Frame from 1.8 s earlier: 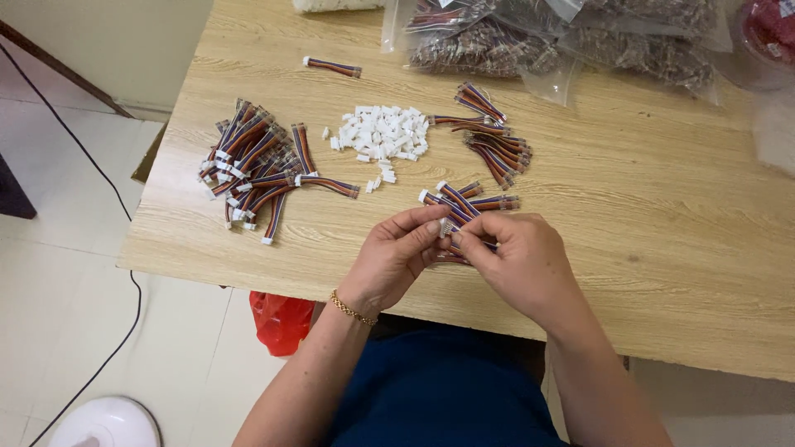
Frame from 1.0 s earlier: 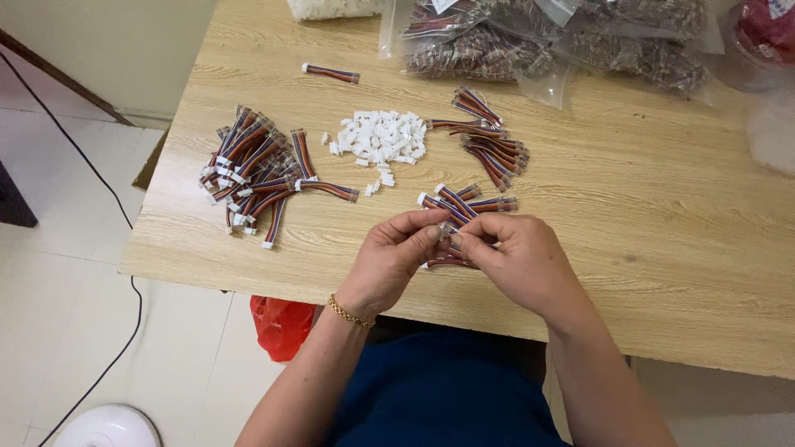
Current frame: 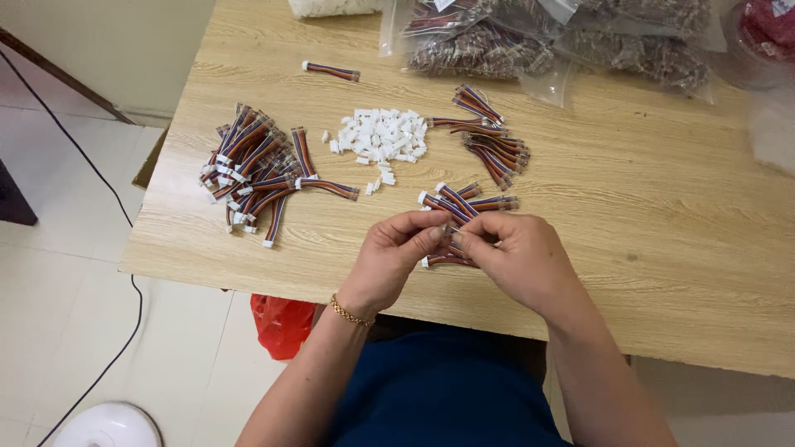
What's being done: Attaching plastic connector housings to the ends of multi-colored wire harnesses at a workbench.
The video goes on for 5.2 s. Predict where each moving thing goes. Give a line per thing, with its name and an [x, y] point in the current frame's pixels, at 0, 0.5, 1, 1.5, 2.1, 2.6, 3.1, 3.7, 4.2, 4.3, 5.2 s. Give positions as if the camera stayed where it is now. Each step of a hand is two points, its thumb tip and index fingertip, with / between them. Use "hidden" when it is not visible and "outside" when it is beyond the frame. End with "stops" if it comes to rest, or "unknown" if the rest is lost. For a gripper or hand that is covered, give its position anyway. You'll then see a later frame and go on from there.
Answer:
left hand: [439, 231]/[444, 216] [444, 229]/[448, 211] [437, 228]/[442, 214] [441, 229]/[445, 213] [446, 226]/[452, 212] [446, 222]/[451, 209] [449, 225]/[455, 209] [455, 229]/[461, 213] [451, 236]/[454, 223] stops
right hand: [459, 238]/[457, 242] [463, 233]/[459, 242] [459, 236]/[460, 243] [461, 232]/[463, 240] [465, 232]/[464, 236] [464, 231]/[460, 232] [473, 226]/[469, 228] [472, 233]/[479, 242] [470, 236]/[469, 239] [469, 238]/[469, 240] [469, 244]/[468, 254]

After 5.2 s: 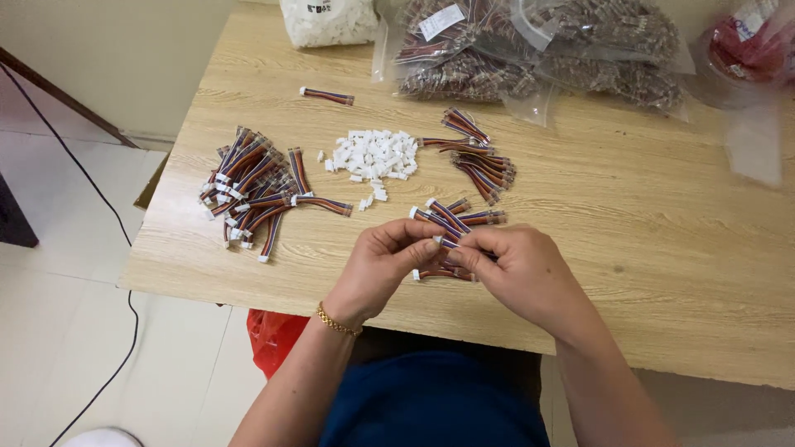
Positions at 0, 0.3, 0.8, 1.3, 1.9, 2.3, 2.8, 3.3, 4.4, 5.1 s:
multi-colored wire harness: [455, 247] [452, 246] [448, 245] [445, 248] [440, 240] [439, 223] [439, 204] [452, 208] [454, 225] [449, 239]
white plastic connector housing: [437, 240] [435, 241] [435, 242] [434, 246] [432, 239] [416, 217] [413, 190] [424, 192] [437, 213] [430, 231]
left hand: [437, 244]/[440, 232] [436, 246]/[439, 234] [436, 246]/[440, 231] [433, 250]/[438, 240] [433, 243]/[437, 229] [418, 221]/[422, 209] [449, 223]/[454, 222] [420, 213]/[421, 219] [427, 224]/[430, 227] [431, 230]/[436, 229]
right hand: [454, 252]/[454, 262] [455, 247]/[455, 257] [450, 243]/[455, 254] [451, 251]/[455, 260] [445, 244]/[445, 250] [457, 230]/[446, 231] [458, 221]/[453, 219] [471, 227]/[468, 217] [447, 234]/[444, 237] [446, 257]/[444, 263]

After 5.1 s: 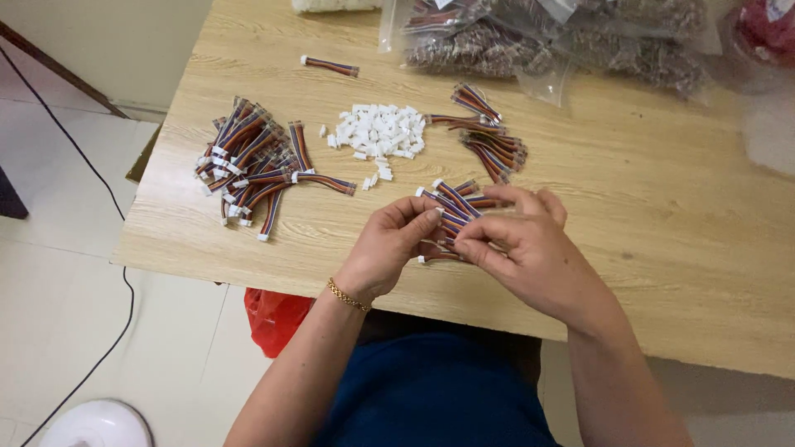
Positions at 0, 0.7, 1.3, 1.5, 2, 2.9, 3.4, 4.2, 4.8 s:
left hand: [440, 213]/[445, 211] [437, 217]/[449, 208] [437, 219]/[445, 208] [435, 218]/[445, 207] [434, 219]/[443, 208] [441, 220]/[444, 207] [433, 217]/[435, 205] [411, 219]/[413, 202] [483, 263]/[471, 196]
right hand: [458, 242]/[455, 248] [463, 235]/[472, 244] [463, 235]/[467, 244] [461, 238]/[465, 245] [463, 232]/[467, 241] [461, 230]/[462, 238] [453, 228]/[450, 226] [501, 177]/[511, 167] [500, 142]/[504, 131]

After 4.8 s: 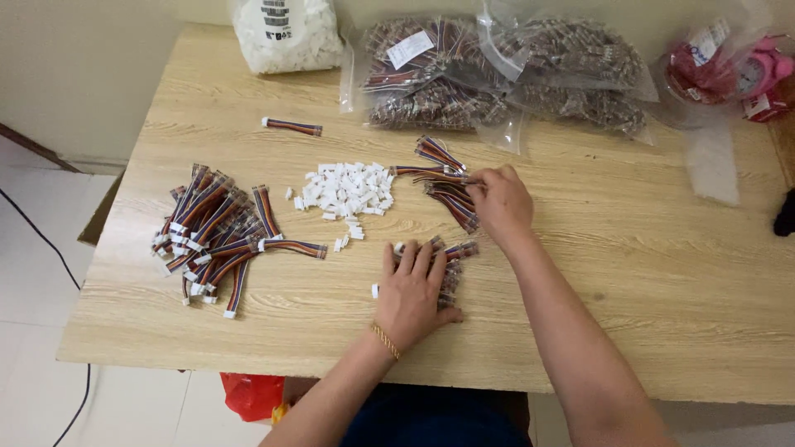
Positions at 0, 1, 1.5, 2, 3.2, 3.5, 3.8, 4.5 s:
bunch of wire harnesses with white connectors: [429, 271] [418, 270] [253, 217] [211, 218] [226, 223] stops
left hand: [463, 320]/[445, 252] [426, 264]/[424, 262] [254, 215]/[254, 185] [264, 217]/[192, 168] [318, 192]/[315, 181] [296, 208]/[291, 201] [327, 238]/[327, 231] [339, 262]/[346, 251]
right hand: [468, 192]/[470, 182] [489, 272]/[485, 261] [489, 274]/[482, 267] [488, 278]/[481, 268] [486, 275]/[483, 268] [485, 274]/[483, 269] [486, 274]/[483, 266] [448, 158]/[459, 159]

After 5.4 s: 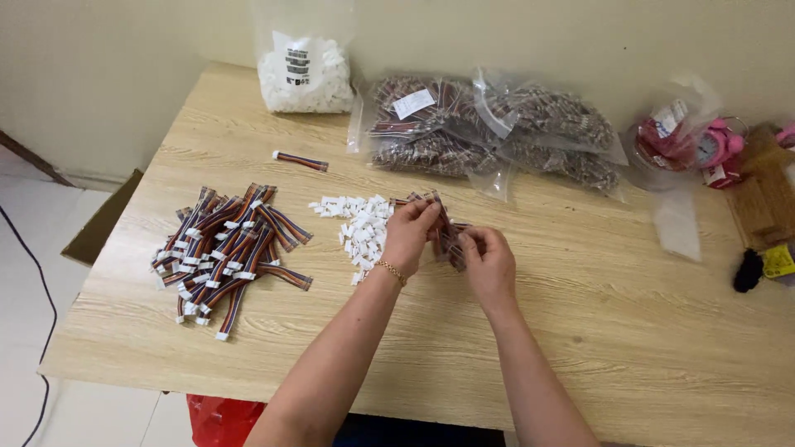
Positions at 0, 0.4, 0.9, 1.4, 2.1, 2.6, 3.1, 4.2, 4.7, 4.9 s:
multi-colored wire harness: [437, 221] [442, 208] [437, 288] [436, 276] [438, 276] [424, 281] [424, 284] [442, 288] stops
left hand: [440, 206]/[441, 207] [445, 192]/[449, 192] [443, 268]/[446, 271] [435, 283]/[439, 284] [409, 288]/[413, 293] [418, 283]/[412, 288] [412, 274]/[413, 280] [410, 264]/[421, 254] [408, 280]/[427, 255] [410, 282]/[418, 251]
right hand: [462, 237]/[466, 234] [452, 251]/[465, 226] [461, 270]/[451, 255] [446, 262]/[443, 256] [468, 257]/[463, 254] [428, 276]/[427, 279] [434, 291]/[429, 291] [432, 276]/[430, 284] stops

